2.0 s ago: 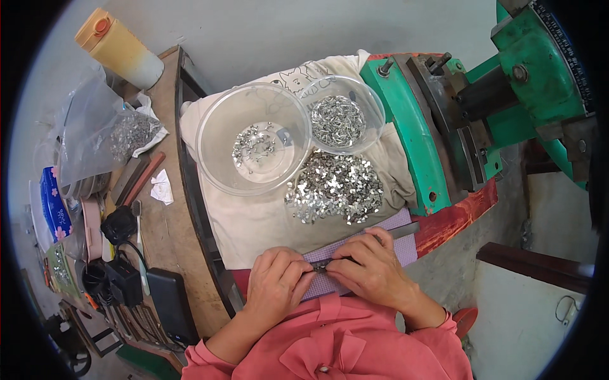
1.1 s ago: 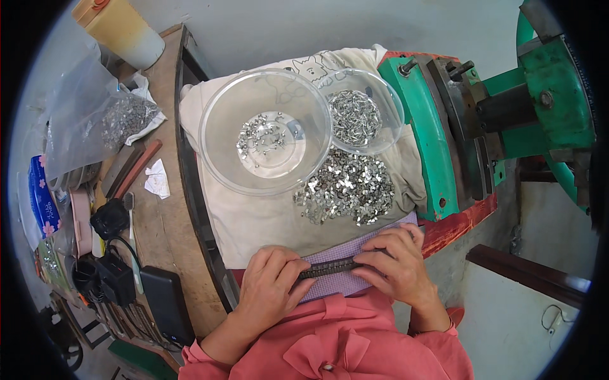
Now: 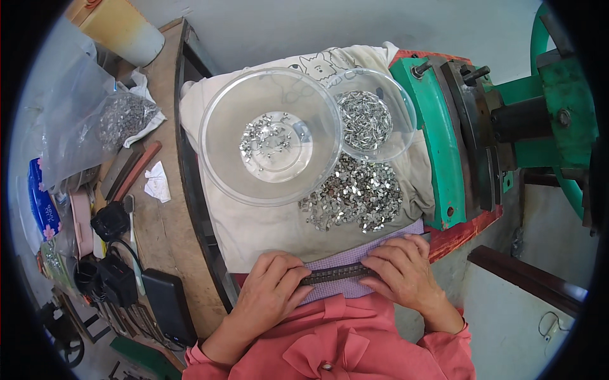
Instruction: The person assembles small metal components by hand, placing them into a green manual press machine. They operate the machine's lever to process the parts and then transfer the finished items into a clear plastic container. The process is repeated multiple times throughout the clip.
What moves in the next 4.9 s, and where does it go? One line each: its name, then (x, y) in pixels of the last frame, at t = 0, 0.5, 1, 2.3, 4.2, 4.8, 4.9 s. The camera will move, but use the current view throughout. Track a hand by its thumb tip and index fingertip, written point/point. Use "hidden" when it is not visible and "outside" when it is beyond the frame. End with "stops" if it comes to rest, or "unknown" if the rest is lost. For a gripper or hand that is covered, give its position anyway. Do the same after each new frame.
dark perforated metal jig strip: (337, 274) (329, 256) stops
left hand: (307, 289)/(306, 276) (296, 269)/(296, 257) (293, 269)/(292, 249) (293, 269)/(292, 253) stops
right hand: (367, 278)/(368, 263) (359, 261)/(362, 252) (357, 257)/(361, 247) (353, 269)/(360, 249) (349, 261)/(356, 245) (356, 262)/(361, 248) (355, 262)/(360, 250)

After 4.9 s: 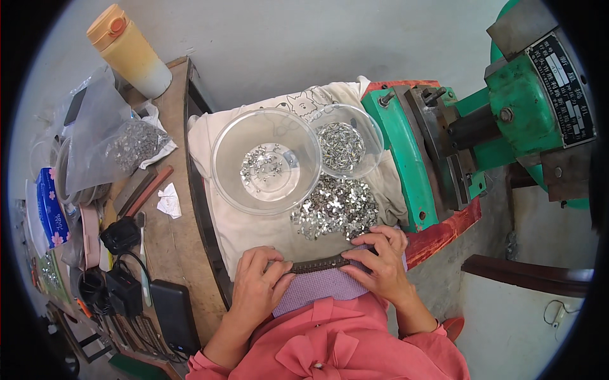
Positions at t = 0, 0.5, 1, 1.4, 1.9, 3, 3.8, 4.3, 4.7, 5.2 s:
small silver metal piece: hidden hidden hidden hidden hidden (323, 148) (347, 133) (342, 131) (336, 129) (343, 126)
left hand: (290, 279)/(287, 266) (290, 279)/(287, 266) (290, 284)/(287, 270) (291, 280)/(288, 273) (290, 277)/(286, 269) (324, 273)/(326, 262) (346, 144)/(341, 129) (336, 137)/(334, 133) (334, 137)/(327, 136) (342, 131)/(338, 131)
right hand: (344, 270)/(347, 258) (344, 269)/(347, 257) (345, 275)/(347, 262) (365, 218)/(368, 212) (325, 161)/(320, 143) (332, 151)/(329, 144) (350, 132)/(344, 133) (347, 131)/(338, 133) (344, 134)/(331, 128) (349, 125)/(337, 129)

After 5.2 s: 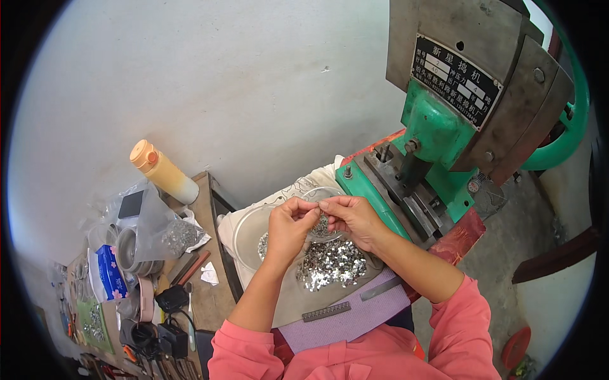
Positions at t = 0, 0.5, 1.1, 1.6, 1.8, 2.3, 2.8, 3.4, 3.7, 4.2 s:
small silver metal piece: (318, 204) (316, 203) (326, 225) hidden hidden hidden hidden hidden hidden hidden
left hand: (317, 208)/(316, 208) (313, 207)/(314, 204) (304, 243)/(305, 236) (303, 313)/(304, 307) (306, 323)/(302, 315) (314, 329)/(304, 318) stops
right hand: (321, 202)/(316, 207) (317, 199)/(315, 205) (330, 223)/(329, 228) (327, 304)/(327, 301) (326, 305)/(326, 301) (328, 305)/(327, 301) (320, 312)/(321, 308) (314, 316)/(315, 313) stops

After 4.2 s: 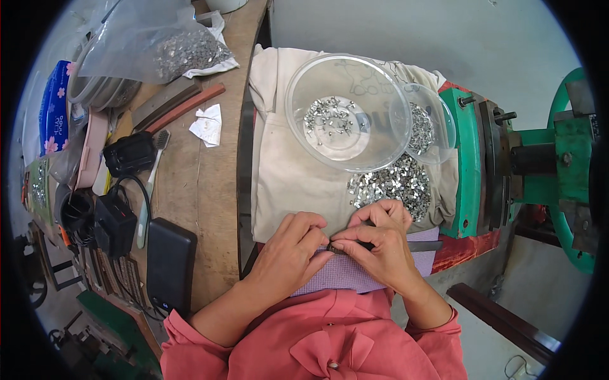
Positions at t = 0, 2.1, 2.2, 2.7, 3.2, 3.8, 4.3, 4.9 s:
right hand: (338, 248)/(338, 240) (347, 250)/(354, 241) (351, 251)/(359, 242) (353, 252)/(360, 243) (362, 252)/(369, 243) (366, 250)/(372, 242) (375, 251)/(380, 243) (383, 252)/(389, 243)

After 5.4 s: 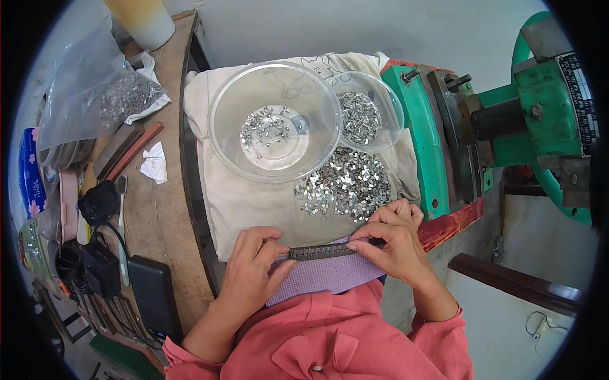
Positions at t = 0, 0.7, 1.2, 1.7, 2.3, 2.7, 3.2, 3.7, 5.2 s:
right hand: (351, 251)/(355, 240) (341, 248)/(342, 241) (333, 250)/(337, 242) (340, 250)/(341, 241) (321, 254)/(325, 241) (312, 255)/(316, 245) (339, 222)/(342, 218) (364, 145)/(366, 140) (311, 230)/(318, 223)

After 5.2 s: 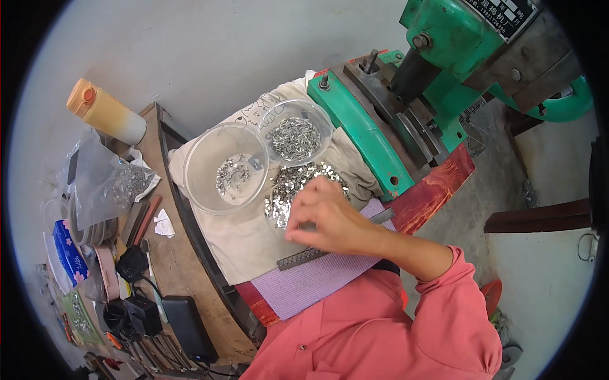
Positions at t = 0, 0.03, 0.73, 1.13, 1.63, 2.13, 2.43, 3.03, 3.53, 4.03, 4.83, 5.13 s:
dark perforated metal jig strip: (305, 256) (305, 256) (305, 256) (305, 256) (305, 256) (305, 256) (305, 256) (305, 256) (295, 262) (301, 259) (304, 260) (310, 271)
flat gray metal bar: (380, 218) (380, 218) (380, 218) (380, 218) (367, 225) (366, 227) (355, 237) (301, 259) (299, 262) (302, 259) (305, 259) (307, 265)
left hand: outside outside outside/(323, 365) outside/(335, 369) outside/(347, 378) outside outside (271, 272)/(265, 278) (284, 276)/(276, 280) (285, 277)/(275, 281) (287, 278)/(276, 277) (291, 288)/(284, 273)
right hand: (290, 241)/(295, 234) (290, 232)/(294, 225) (341, 222)/(342, 214) (377, 242)/(376, 227) (379, 238)/(378, 216) (373, 237)/(375, 223) (363, 249)/(364, 233) (323, 268)/(316, 252) (317, 270)/(312, 256) (329, 265)/(327, 246) (335, 263)/(335, 244) (337, 270)/(337, 257)

